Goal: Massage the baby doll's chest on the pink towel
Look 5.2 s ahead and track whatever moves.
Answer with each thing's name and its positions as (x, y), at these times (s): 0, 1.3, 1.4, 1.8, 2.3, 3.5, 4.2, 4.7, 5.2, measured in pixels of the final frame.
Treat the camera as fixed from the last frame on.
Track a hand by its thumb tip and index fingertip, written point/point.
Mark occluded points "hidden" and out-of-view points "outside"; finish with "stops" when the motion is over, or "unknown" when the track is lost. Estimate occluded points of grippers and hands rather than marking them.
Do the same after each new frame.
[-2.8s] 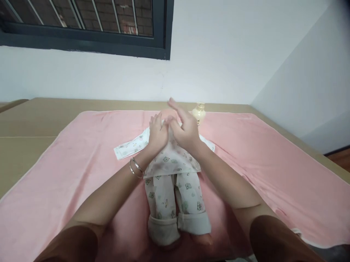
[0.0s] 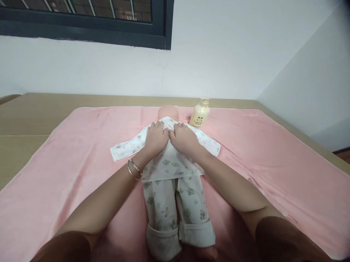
left hand: (166, 128)/(164, 123) (165, 131)/(163, 136) (165, 135)/(165, 140) (166, 132)/(167, 132) (167, 130)/(165, 130) (165, 129)/(166, 130) (165, 130)/(165, 129) (166, 131)/(167, 133) (168, 131)/(169, 125)

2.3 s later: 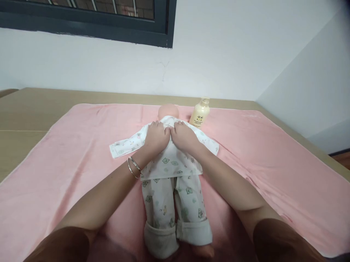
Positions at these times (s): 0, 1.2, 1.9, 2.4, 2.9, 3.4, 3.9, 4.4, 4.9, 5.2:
right hand: (172, 129)/(171, 130) (171, 127)/(174, 122) (170, 130)/(173, 125) (170, 128)/(172, 126) (172, 126)/(173, 123) (172, 126)/(168, 121) (173, 127)/(169, 122) (172, 126)/(172, 122) stops

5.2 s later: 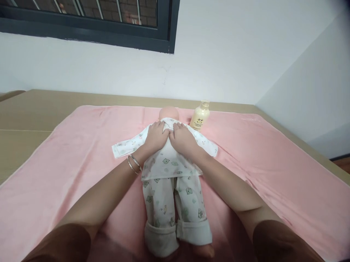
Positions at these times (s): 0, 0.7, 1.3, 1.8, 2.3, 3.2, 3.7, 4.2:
left hand: (167, 130)/(167, 125) (166, 129)/(165, 123) (159, 124)/(164, 120) (162, 125)/(165, 119) (163, 125)/(165, 120) (191, 86)/(194, 95) (192, 89)/(194, 95) (170, 101)/(174, 99)
right hand: (171, 131)/(173, 126) (171, 129)/(171, 123) (168, 129)/(168, 121) (170, 128)/(170, 119) (169, 128)/(167, 121) (195, 106)/(200, 95) (201, 104)/(200, 98) (193, 110)/(201, 98)

